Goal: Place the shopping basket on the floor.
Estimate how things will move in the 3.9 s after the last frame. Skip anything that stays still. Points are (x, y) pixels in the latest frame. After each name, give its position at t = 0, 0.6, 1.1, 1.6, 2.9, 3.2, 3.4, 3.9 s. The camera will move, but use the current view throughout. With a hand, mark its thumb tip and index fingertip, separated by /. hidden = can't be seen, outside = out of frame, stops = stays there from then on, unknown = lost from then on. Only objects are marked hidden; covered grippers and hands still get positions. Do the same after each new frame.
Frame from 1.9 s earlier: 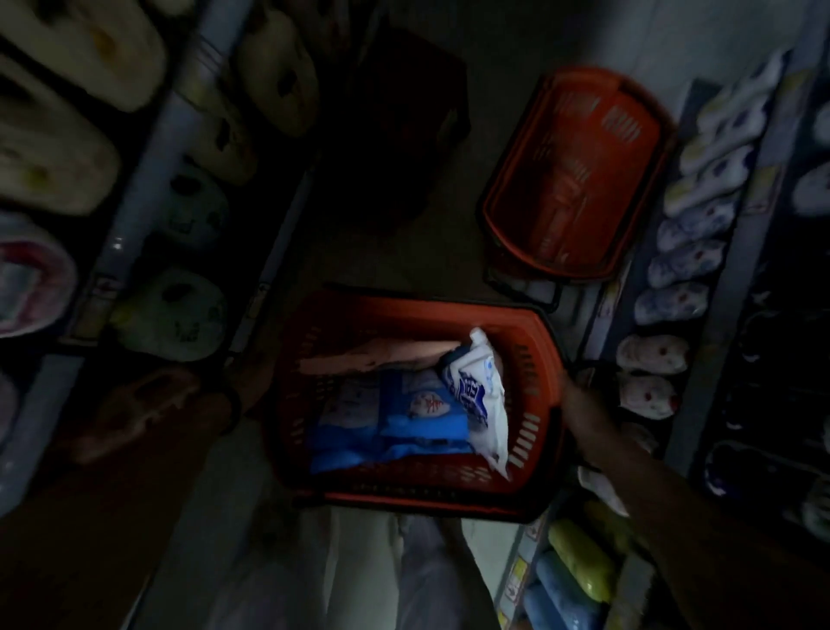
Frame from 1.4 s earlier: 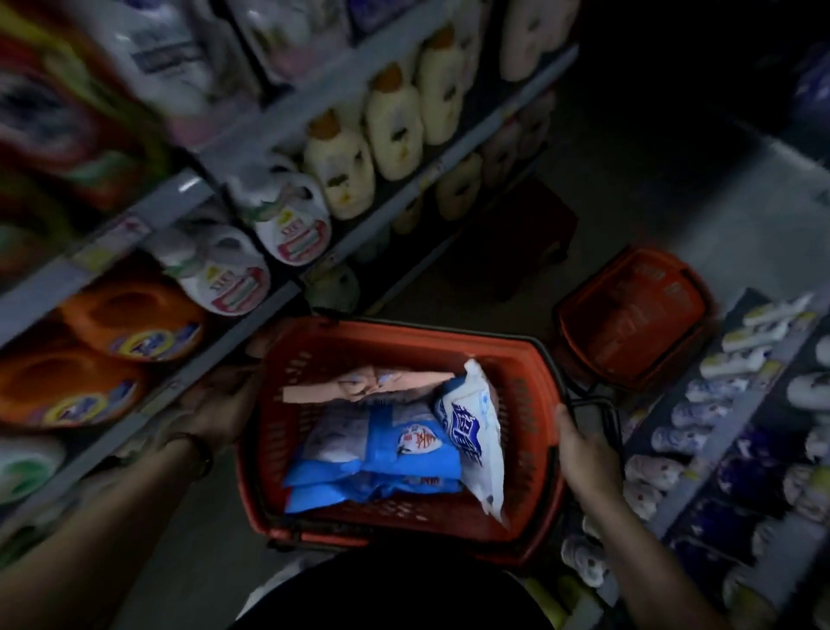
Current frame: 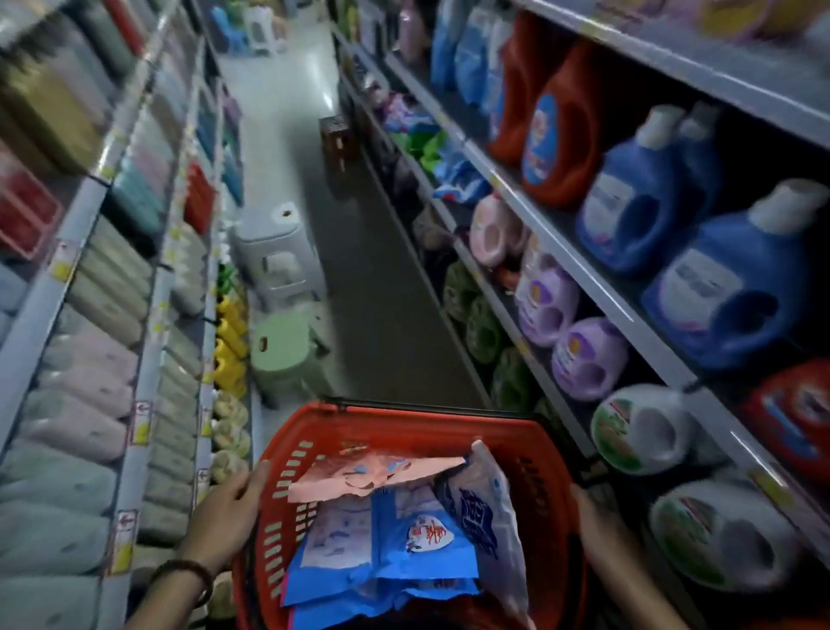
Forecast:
red shopping basket with bags: (412, 520) (324, 324) (309, 223) (314, 167) (350, 134) (354, 164) (357, 182) (362, 220)
left hand: (270, 457)/(276, 486) (214, 297)/(224, 327) (221, 207)/(230, 238) (245, 148)/(246, 175) (337, 98)/(327, 109) unknown
right hand: (576, 430)/(575, 445) (435, 274)/(445, 306) (383, 177)/(393, 209) (374, 137)/(384, 164) unknown

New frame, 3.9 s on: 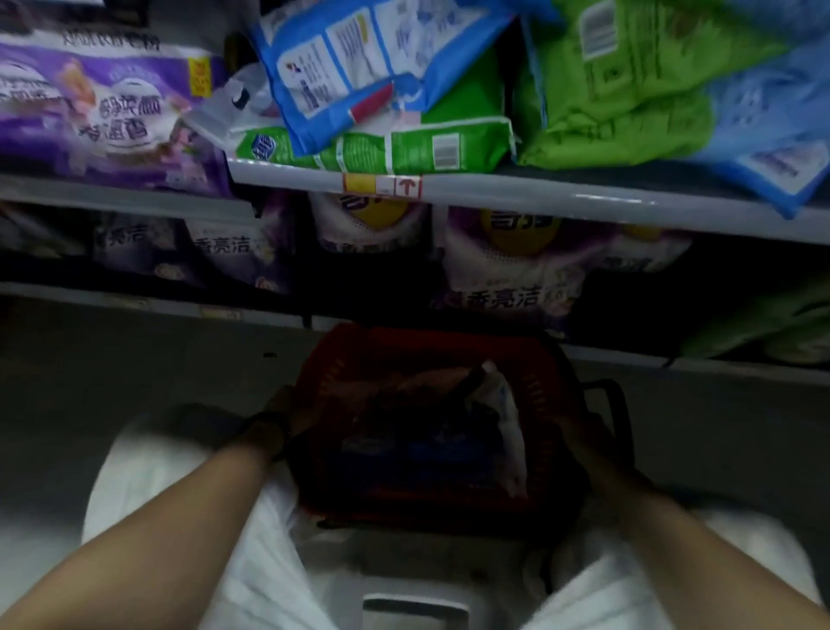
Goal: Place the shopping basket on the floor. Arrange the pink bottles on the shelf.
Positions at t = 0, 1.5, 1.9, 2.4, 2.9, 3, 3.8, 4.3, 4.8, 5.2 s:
left hand: (330, 399)/(315, 403) (606, 145)/(593, 118) outside unknown
right hand: (549, 408)/(559, 422) (733, 119)/(718, 140) outside unknown

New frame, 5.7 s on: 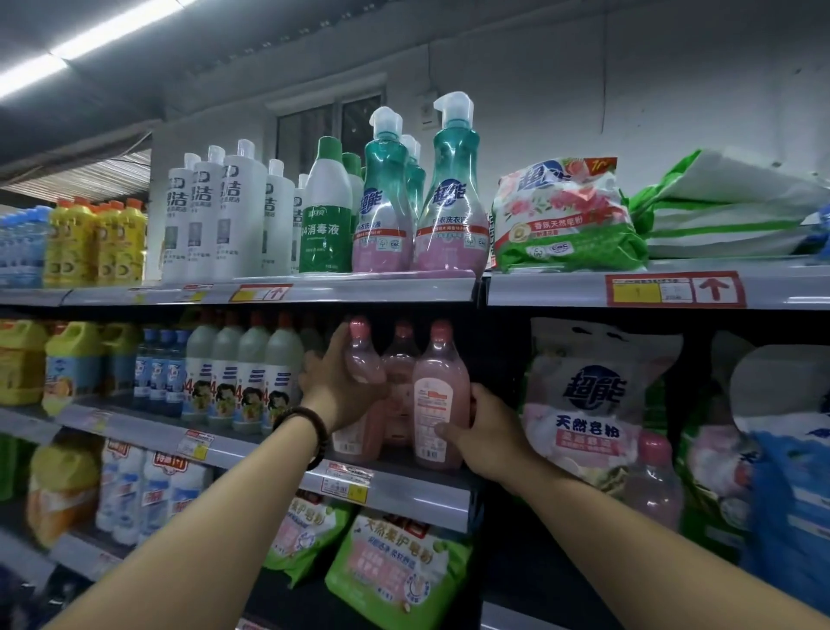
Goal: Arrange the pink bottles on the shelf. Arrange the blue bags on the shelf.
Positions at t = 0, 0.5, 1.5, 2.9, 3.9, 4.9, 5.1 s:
pink bottle: (361, 396) (342, 391) (342, 394) (342, 394) (342, 394) hidden hidden
pink bottle: (440, 397) (395, 394) (397, 398) (397, 398) (397, 398) hidden hidden
pink bottle: (652, 494) (652, 494) (651, 514) (456, 404) (444, 410) stops
blue and white spouted detergent pouch: (787, 468) (787, 468) (787, 468) (787, 468) (787, 468) (827, 497) outside
left hand: (397, 387)/(350, 319) (366, 388)/(325, 338) (706, 603)/(640, 550) (454, 517)/(439, 461) (600, 550)/(575, 509) outside outside
right hand: (438, 430)/(451, 394) (393, 426)/(410, 399) (714, 580)/(707, 555) (456, 436)/(479, 422) (695, 529)/(702, 515) outside outside

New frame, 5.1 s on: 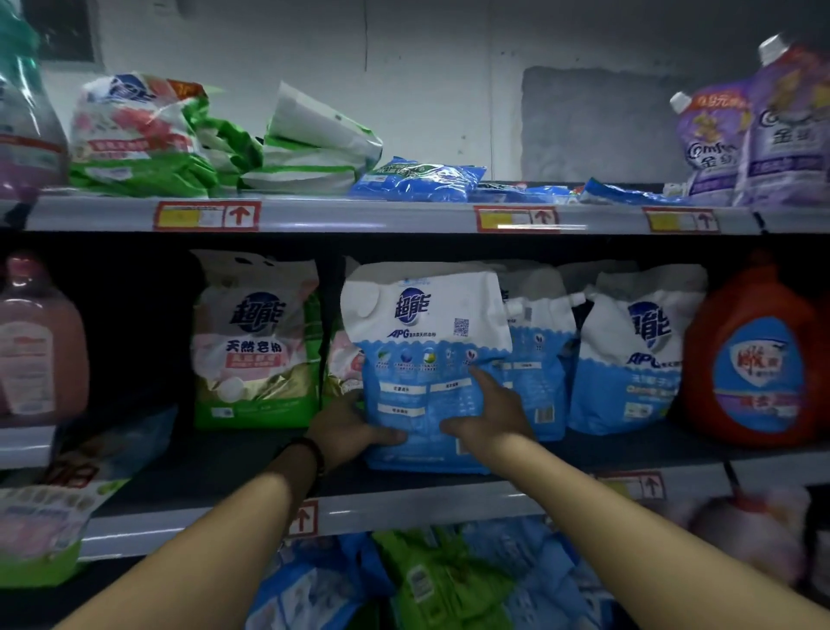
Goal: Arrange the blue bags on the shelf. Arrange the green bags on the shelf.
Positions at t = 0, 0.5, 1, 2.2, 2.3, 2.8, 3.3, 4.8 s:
blue and white spouted detergent pouch: (425, 370) (491, 370) (609, 368) (659, 356) stops
green and light blue detergent bag: (460, 578) (460, 578) (460, 578) (460, 578) (460, 578) (460, 578) (461, 576) outside
left hand: (409, 440)/(389, 403) (496, 449)/(480, 400) (620, 410)/(576, 392) (523, 520)/(538, 528) (490, 561)/(501, 564) outside outside outside
right hand: (439, 419)/(471, 361) (504, 434)/(539, 378) (607, 400)/(653, 383) (588, 504)/(583, 497) (559, 542)/(554, 548) (477, 623)/outside (470, 548)/(472, 581) outside

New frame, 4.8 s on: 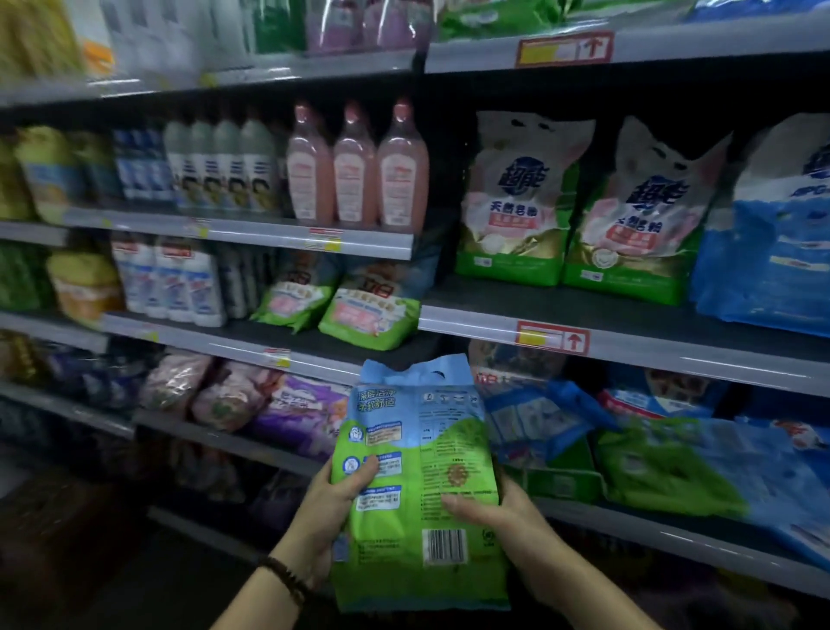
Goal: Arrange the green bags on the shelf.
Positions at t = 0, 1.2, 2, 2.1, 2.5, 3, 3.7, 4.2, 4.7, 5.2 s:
green and light blue detergent bag: (418, 483) (271, 295) (277, 304) stops
green and light blue detergent bag: (707, 470) (707, 470) (707, 470) (707, 470) (707, 470) (707, 470) (701, 458) (763, 475) (773, 574) (539, 493)
left hand: (382, 468)/(381, 460) (279, 313)/(279, 287) (313, 363)/(312, 346) (332, 374)/(335, 368) (468, 448)/(472, 449) (638, 523)/(636, 507) (680, 535)/(666, 477) (685, 488)/(661, 463) (689, 514)/(660, 511) (498, 473)/(486, 457)
right hand: (436, 507)/(445, 481) (285, 283)/(296, 278) (317, 351)/(311, 345) (341, 370)/(328, 366) (485, 453)/(482, 448) (710, 537)/(710, 538) (709, 468)/(710, 486) (760, 442)/(769, 449) (777, 518)/(801, 517) (589, 454)/(588, 438)

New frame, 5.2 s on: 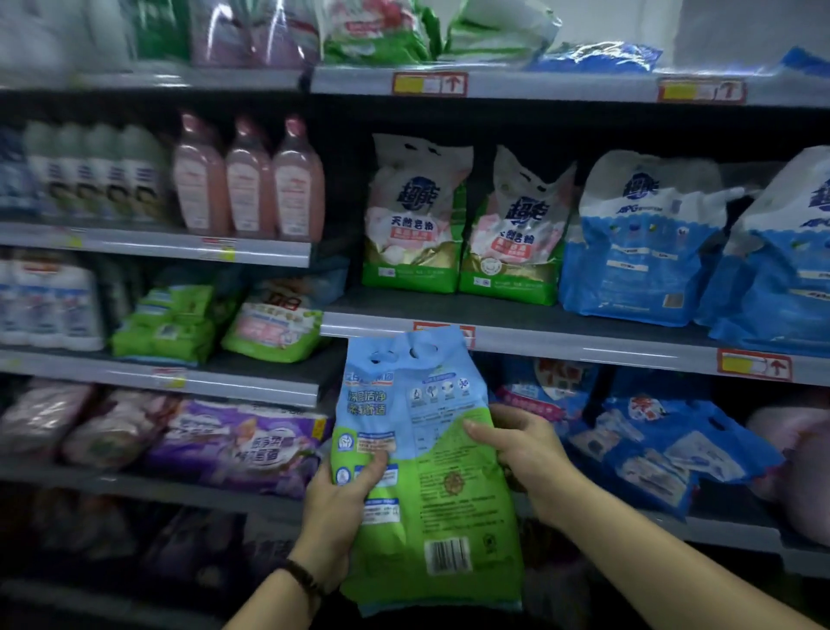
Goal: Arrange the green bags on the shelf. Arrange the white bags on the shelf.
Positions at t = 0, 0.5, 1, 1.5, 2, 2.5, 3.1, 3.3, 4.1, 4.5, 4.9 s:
green and light blue detergent bag: (421, 470) (261, 435) (251, 351) (263, 323) (264, 326) (257, 328) stops
blue detergent bag with white label: (424, 414) (424, 414) (424, 414) (424, 414) (424, 414) (424, 414) (423, 416) (422, 419) (493, 435) (575, 421) (580, 483)
left hand: (389, 460)/(380, 449) (225, 409)/(223, 408) (210, 381)/(194, 338) (256, 361)/(249, 315) (253, 378)/(256, 334) (356, 447)/(346, 420) (441, 478)/(431, 427) (430, 455)/(420, 419) (498, 458)/(513, 449) (581, 449)/(589, 437) (521, 501)/(524, 498)
right hand: (463, 430)/(465, 417) (285, 455)/(299, 433) (254, 362)/(262, 349) (261, 307)/(288, 309) (266, 357)/(287, 346) (355, 433)/(359, 433) (488, 499)/(489, 498) (484, 489)/(480, 483) (506, 420)/(495, 426) (578, 437)/(570, 431) (579, 492)/(575, 508)

